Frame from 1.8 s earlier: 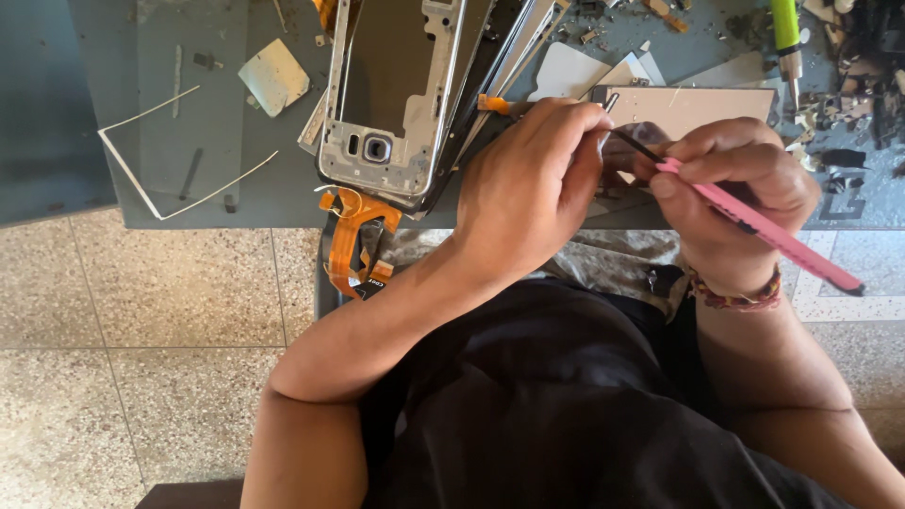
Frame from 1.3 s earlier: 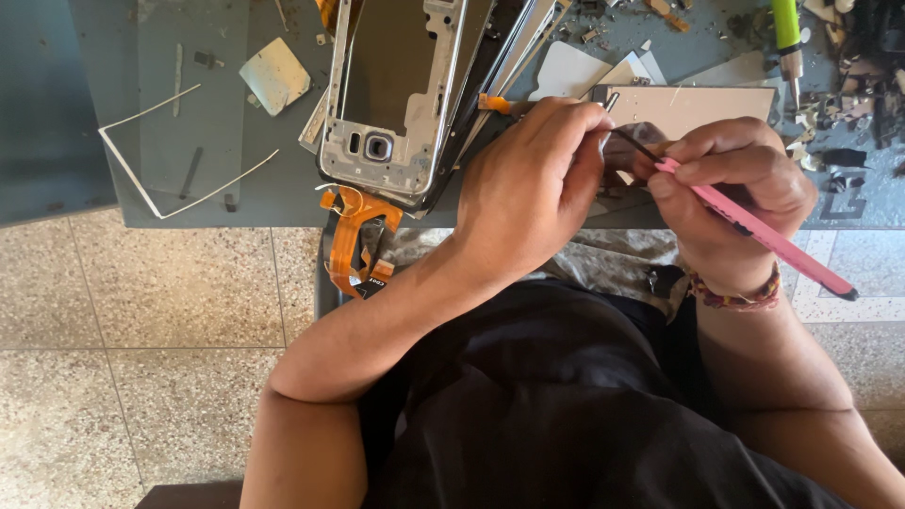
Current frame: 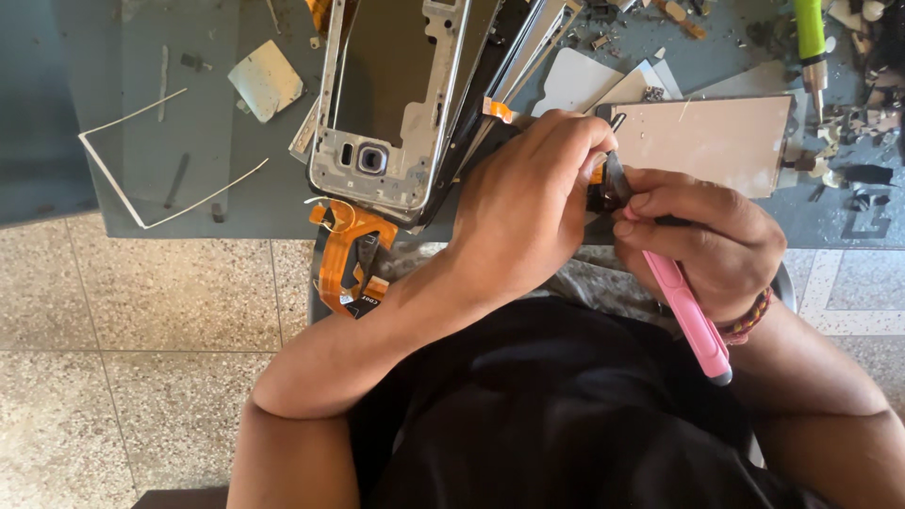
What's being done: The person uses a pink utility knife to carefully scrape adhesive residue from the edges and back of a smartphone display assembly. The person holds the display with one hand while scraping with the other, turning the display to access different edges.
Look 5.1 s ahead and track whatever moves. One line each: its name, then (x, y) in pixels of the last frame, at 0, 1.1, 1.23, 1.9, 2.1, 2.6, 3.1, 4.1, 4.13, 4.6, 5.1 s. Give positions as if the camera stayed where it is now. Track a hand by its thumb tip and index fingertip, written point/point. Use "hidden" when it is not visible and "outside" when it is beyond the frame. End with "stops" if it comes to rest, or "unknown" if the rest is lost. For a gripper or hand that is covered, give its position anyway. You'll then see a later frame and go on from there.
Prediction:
pink utility knife: (674, 287) (729, 291) (762, 274) (848, 97) (712, 99) (707, 75) stops
smartphone display assembly with mirror back: (690, 147) (690, 150) (693, 149) (690, 153) (689, 151) (686, 147) (693, 138) (699, 135) stops
left hand: (589, 159)/(601, 141) (605, 165)/(605, 153) (605, 169)/(610, 153) (598, 177)/(607, 154) (602, 171)/(605, 152) (601, 171)/(604, 149) (604, 173)/(610, 147) (603, 175)/(615, 144) (603, 175)/(616, 145) (612, 179)/(618, 151) (610, 180)/(615, 150)
right hand: (612, 213)/(632, 224) (676, 178)/(680, 176) (654, 200)/(651, 183) (733, 140)/(748, 158) (693, 127)/(719, 128) (624, 186)/(623, 165) (629, 166)/(630, 144) (634, 163)/(638, 150) (635, 162)/(638, 150) (637, 168)/(637, 162) (633, 169)/(633, 163)

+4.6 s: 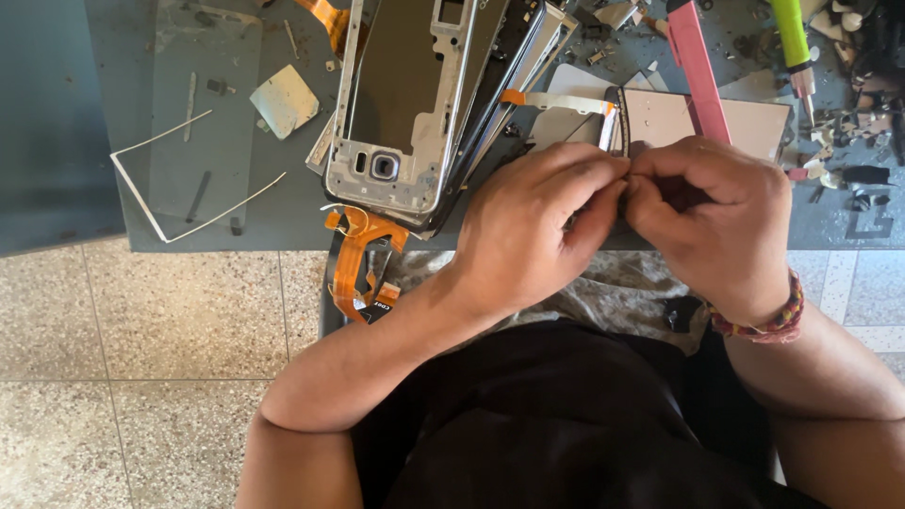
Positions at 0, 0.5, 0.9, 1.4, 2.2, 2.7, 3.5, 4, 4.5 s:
thin black adhesive strip: (626, 120) (626, 121) (626, 121) (625, 123) (618, 124) (617, 126) (612, 127) (620, 127) (616, 135)
left hand: (614, 190)/(618, 163) (612, 191)/(616, 162) (609, 190)/(613, 158) (605, 198)/(609, 164) (603, 190)/(603, 167) (605, 196)/(602, 169) (608, 194)/(600, 178) (606, 195)/(605, 172) (600, 190)/(593, 173)

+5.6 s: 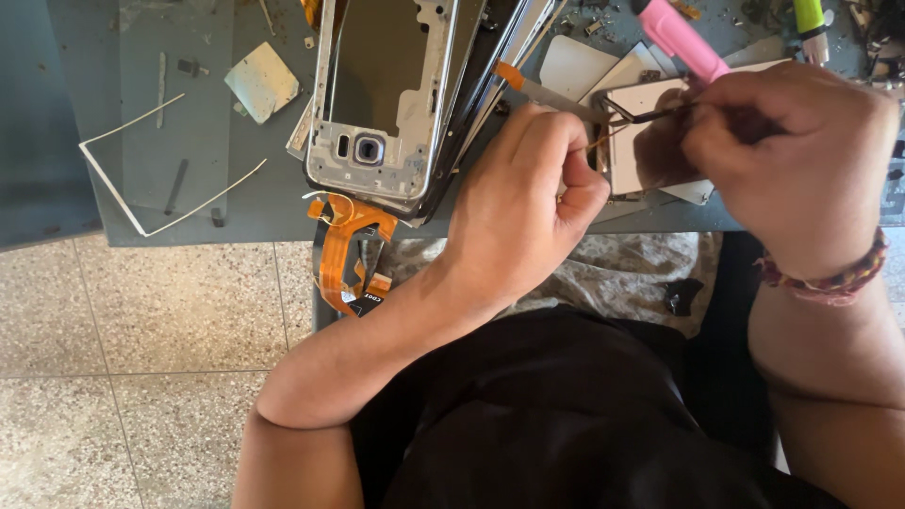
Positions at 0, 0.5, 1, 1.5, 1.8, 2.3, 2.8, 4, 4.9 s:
pink utility knife: (703, 59) (703, 59) (703, 59) (703, 59) (703, 59) (703, 59) (769, 43) (759, 46) (838, 178)
thin black adhesive strip: (651, 116) (663, 105) (672, 93) hidden hidden hidden hidden hidden hidden
left hand: (590, 169)/(573, 151) (581, 162)/(565, 150) (572, 157)/(558, 150) (574, 168)/(566, 162) (591, 184)/(588, 169) (592, 184)/(602, 149) (611, 181)/(609, 139) (606, 174)/(605, 134) (601, 192)/(630, 130)
right hand: (720, 124)/(708, 106) (743, 119)/(732, 98) (751, 101)/(736, 90) (821, 85)/(811, 70) (836, 78)/(829, 69) (852, 67)/(834, 51) (766, 87)/(797, 56) (756, 95)/(790, 51) (768, 204)/(806, 181)

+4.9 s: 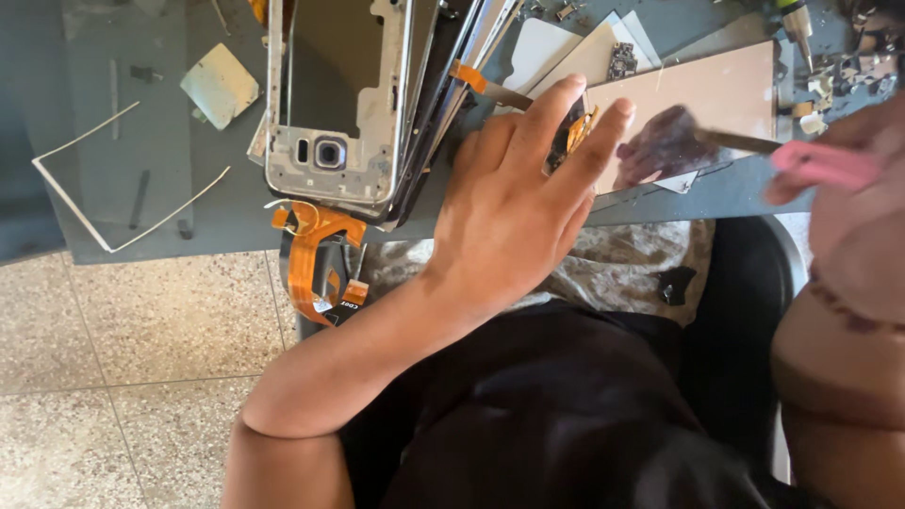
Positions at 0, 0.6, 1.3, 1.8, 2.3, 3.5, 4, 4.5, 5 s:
pink utility knife: (820, 163) (706, 301) (703, 303) (677, 302) (674, 302) (729, 299) (733, 298) stops
left hand: (586, 182)/(613, 117) (576, 183)/(585, 120) (577, 180)/(580, 128) (569, 182)/(580, 127) (568, 181)/(576, 129) (610, 200)/(570, 126) stops
right hand: (758, 186)/(796, 161) (646, 263)/(670, 274) (636, 275)/(657, 277) (627, 282)/(634, 280) (614, 276)/(632, 278) (649, 257)/(677, 269) (651, 256)/(681, 267) (656, 257)/(685, 265) (657, 252)/(688, 264)

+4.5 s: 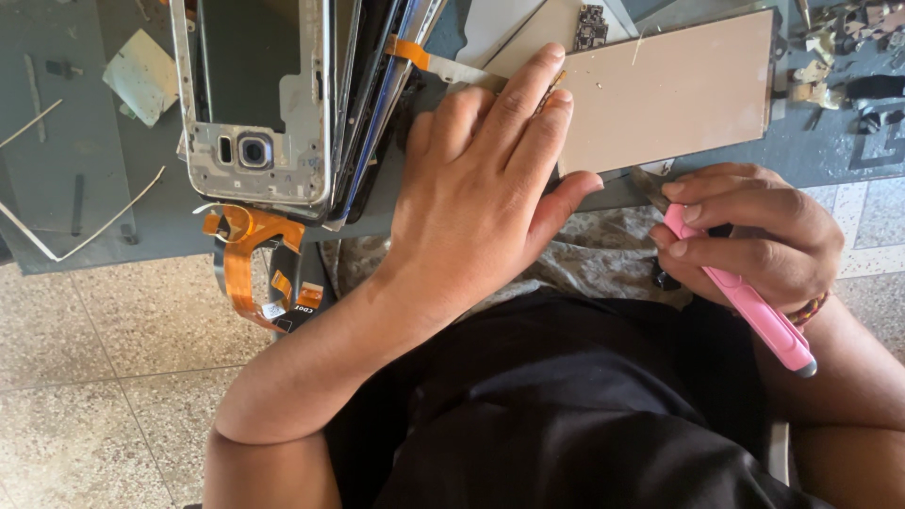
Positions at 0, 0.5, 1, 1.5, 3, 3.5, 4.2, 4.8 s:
pink utility knife: (728, 280) (730, 278) (695, 270) (763, 272) (713, 145) (713, 144) (739, 115) (780, 6)
left hand: (595, 184)/(553, 98) (598, 183)/(556, 97) (595, 185)/(558, 100) (596, 183)/(558, 101) (590, 181)/(567, 86) (586, 183)/(557, 67) (587, 178)/(562, 71) (595, 177)/(564, 75)
right hand: (649, 237)/(678, 244) (650, 231)/(681, 243) (631, 228)/(652, 241) (705, 213)/(732, 214) (680, 144)/(732, 35) (680, 138)/(728, 38) (696, 113)/(743, 60) (753, 32)/(765, 5)

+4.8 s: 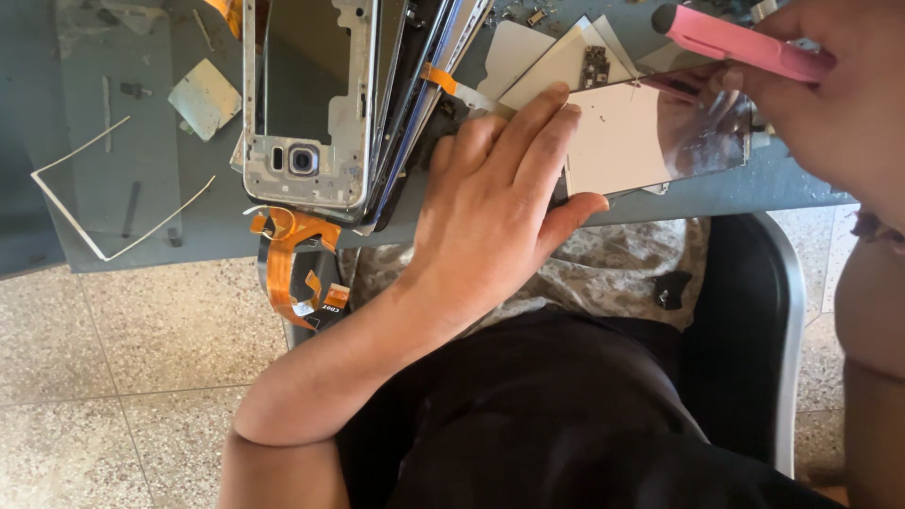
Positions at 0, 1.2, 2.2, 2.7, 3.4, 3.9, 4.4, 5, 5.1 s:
pink utility knife: (764, 52) (765, 45) (747, 30) (741, 35) (776, 55) (793, 47) (795, 39) (786, 48) (785, 47)
left hand: (598, 200)/(569, 107) (598, 203)/(563, 119) (601, 203)/(563, 125) (603, 199)/(562, 125) (598, 198)/(564, 129) stops
right hand: (741, 74)/(751, 51) (746, 81)/(755, 53) (734, 50)/(744, 40) (737, 61)/(746, 39) (732, 69)/(758, 47) (738, 72)/(759, 52) (737, 68)/(755, 54) (730, 70)/(757, 55) (730, 71)/(757, 55)

